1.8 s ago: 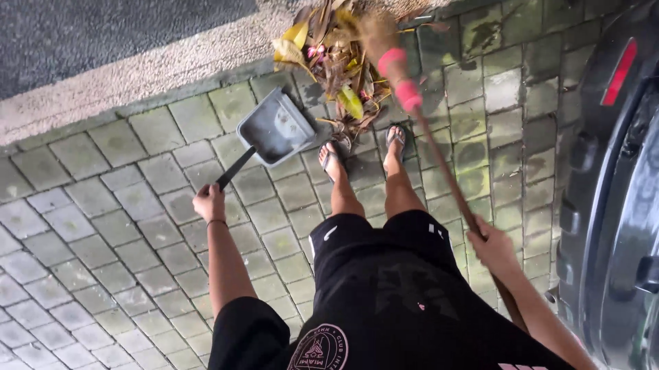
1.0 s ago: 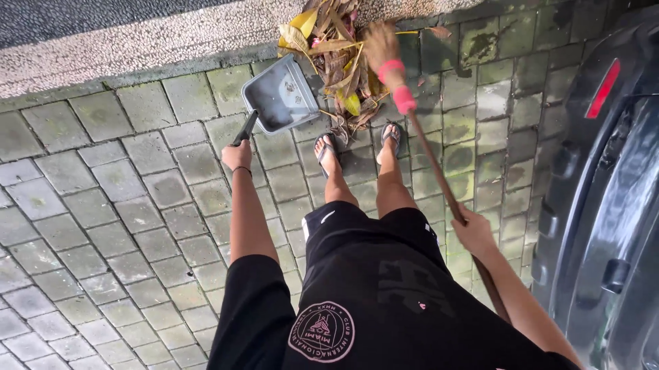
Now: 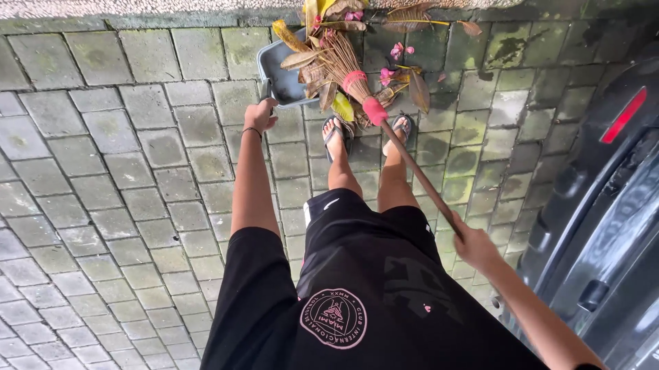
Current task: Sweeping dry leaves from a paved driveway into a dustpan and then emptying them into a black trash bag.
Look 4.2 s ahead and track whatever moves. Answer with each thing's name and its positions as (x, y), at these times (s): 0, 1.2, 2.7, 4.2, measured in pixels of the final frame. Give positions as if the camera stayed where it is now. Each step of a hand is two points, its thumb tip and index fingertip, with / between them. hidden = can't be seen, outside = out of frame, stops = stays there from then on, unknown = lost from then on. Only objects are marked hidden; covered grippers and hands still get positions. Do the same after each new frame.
straw broom with wooden handle and pink collar: (407, 159) (385, 172) (63, 178) outside
gray dustpan with long black handle: (285, 75) (281, 94) outside outside
bunch of dry leaves and pink flowers: (321, 57) (306, 66) outside outside
left hand: (278, 103)/(268, 110) (277, 161)/(271, 162) outside outside
right hand: (455, 240)/(450, 214) (446, 251)/(437, 223) (212, 237)/(179, 205) outside

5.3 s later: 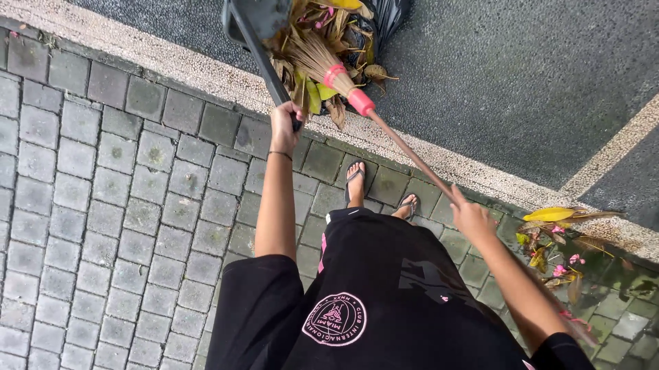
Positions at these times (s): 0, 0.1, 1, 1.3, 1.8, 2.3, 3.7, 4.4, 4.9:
straw broom with wooden handle and pink collar: (404, 147) (414, 148) (481, 182) (458, 175) (474, 202) (519, 138) (514, 203) (493, 161) (466, 161)
gray dustpan with long black handle: (257, 21) (248, 17) (254, 19) (289, 10) (348, 20) (412, 153) (397, 117) (334, 38) (322, 25)
left hand: (298, 110)/(295, 112) (302, 113)/(300, 114) (246, 200)/(246, 186) (254, 187)/(258, 173) (264, 231)/(269, 210) (365, 236)/(369, 232) (377, 176)/(375, 184) (338, 170)/(329, 163) (324, 168)/(316, 165)
right hand: (450, 207)/(450, 188) (457, 204)/(457, 186) (525, 287)/(530, 265) (478, 241)/(485, 227) (494, 270)/(498, 257) (545, 209)/(550, 194) (619, 319)/(640, 292) (487, 208)/(490, 207) (444, 220)/(446, 229)

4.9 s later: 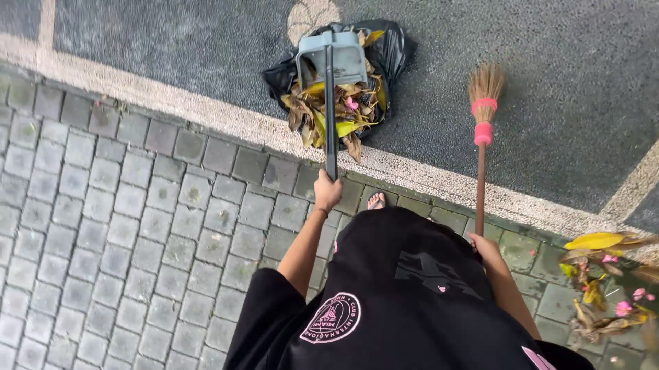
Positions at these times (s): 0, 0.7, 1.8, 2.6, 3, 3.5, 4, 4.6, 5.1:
straw broom with wooden handle and pink collar: (481, 175) (490, 197) (642, 347) outside outside outside outside outside outside
gray dustpan with long black handle: (332, 60) (329, 41) (435, 72) (601, 227) (569, 231) (603, 259) (591, 288) (552, 280) (545, 274)
bunch of dry leaves and pink flowers: (602, 288) (602, 288) (602, 288) (602, 288) outside outside outside outside outside
left hand: (340, 181)/(332, 179) (357, 195)/(353, 194) (451, 267)/(441, 263) (633, 285)/(626, 281) (651, 251)/(646, 249) outside outside (600, 321)/(597, 323) (588, 319)/(567, 309)
right hand: (465, 235)/(469, 245) (476, 241)/(480, 251) outside outside outside outside outside outside outside

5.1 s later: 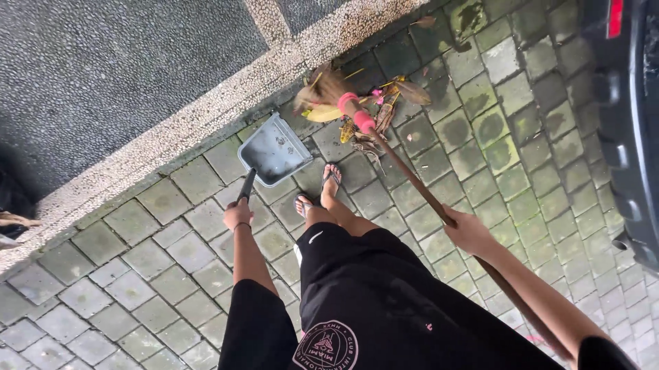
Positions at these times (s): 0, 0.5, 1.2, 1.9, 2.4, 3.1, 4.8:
straw broom with wooden handle and pink collar: (407, 173) (498, 98) (404, 172) (438, 97) (352, 181) (510, 93) (485, 98)
bunch of dry leaves and pink flowers: (355, 106) (344, 103) stops
left hand: (246, 199)/(237, 202) (241, 203)/(250, 215) (224, 178)/(228, 188) (234, 202)/(200, 190) (424, 290)/(429, 230) outside/(601, 179) unknown
right hand: (448, 229)/(443, 210) (518, 147)/(513, 140) (448, 224)/(441, 203) (437, 117)/(438, 118) (365, 165)/(346, 160) (443, 81)/(459, 88) (485, 87)/(502, 86)

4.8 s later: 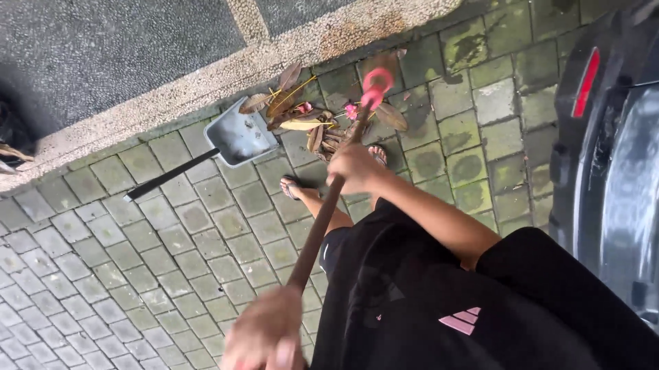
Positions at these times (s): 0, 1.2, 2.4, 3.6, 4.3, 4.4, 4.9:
straw broom with wooden handle and pink collar: (340, 180) (327, 185) (247, 252) (126, 312) (81, 280) (93, 269) (155, 233)
bunch of dry leaves and pink flowers: (314, 118) (314, 118) (261, 150) (172, 183) (143, 166) (155, 172) (155, 172)
right hand: (346, 168)/(356, 173) (321, 226)/(327, 218) (285, 217)/(291, 217) (191, 254)/(191, 254) (164, 245)/(166, 240) (176, 216)/(181, 214) (207, 188)/(208, 187)

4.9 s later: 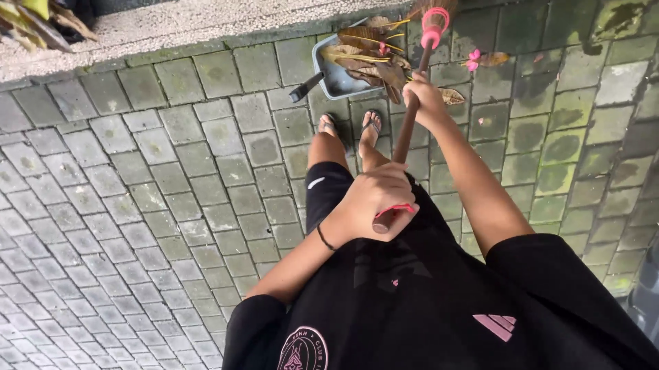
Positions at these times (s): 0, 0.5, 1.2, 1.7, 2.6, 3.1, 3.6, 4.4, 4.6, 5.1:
straw broom with wooden handle and pink collar: (409, 121) (390, 124) (412, 131) (419, 167) (420, 150) (515, 122) (497, 139) (429, 160) (442, 130) (515, 128)
bunch of dry leaves and pink flowers: (375, 57) (395, 55) (407, 66) (432, 73) (474, 73) (468, 54) (468, 54) (469, 40) (367, 53) (367, 53)
left hand: (417, 201)/(395, 212) (406, 203)/(388, 225) (468, 323)/(392, 314) outside/(399, 367) (503, 323)/(446, 348) (566, 178)/(534, 180) (574, 322)/(491, 295) outside/(435, 368) (477, 236)/(453, 222) (309, 79)/(294, 88)
right hand: (407, 91)/(406, 90) (387, 107)/(385, 114) (386, 114)/(389, 118) (383, 145)/(386, 148) (377, 125)/(379, 117) (488, 108)/(484, 111) (451, 121)/(450, 123) (391, 138)/(396, 140) (418, 115)/(421, 116) (517, 110)/(505, 94)

